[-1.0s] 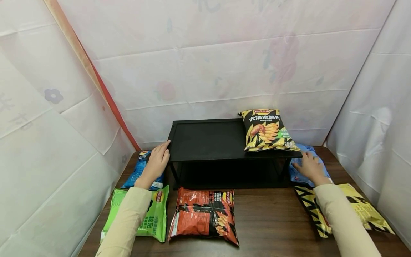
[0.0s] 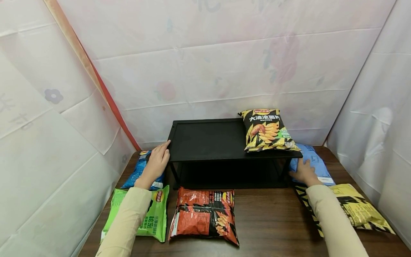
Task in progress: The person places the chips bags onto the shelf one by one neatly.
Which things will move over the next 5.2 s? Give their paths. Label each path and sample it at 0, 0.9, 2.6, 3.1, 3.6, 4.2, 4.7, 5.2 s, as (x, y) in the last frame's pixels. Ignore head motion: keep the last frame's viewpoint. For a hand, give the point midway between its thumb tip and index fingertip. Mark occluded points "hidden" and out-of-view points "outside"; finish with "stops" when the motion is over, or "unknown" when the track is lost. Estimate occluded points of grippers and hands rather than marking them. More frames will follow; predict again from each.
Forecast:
light blue lime chips bag: (311, 166) (312, 165) (309, 156) (310, 154) (312, 154) (315, 155) (317, 157) (317, 160)
right hand: (291, 165) (293, 166) (312, 155) (314, 153) (320, 152) stops

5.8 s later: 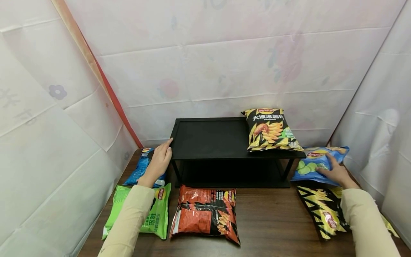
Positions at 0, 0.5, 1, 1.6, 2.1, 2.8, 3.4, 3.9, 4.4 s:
light blue lime chips bag: (319, 165) (320, 166) (320, 165) (323, 164) (325, 159) (333, 147) (341, 138) (338, 128) (315, 123)
right hand: (320, 160) (317, 163) (318, 163) (324, 159) (330, 154) (339, 142) (349, 134) (348, 126) (327, 117)

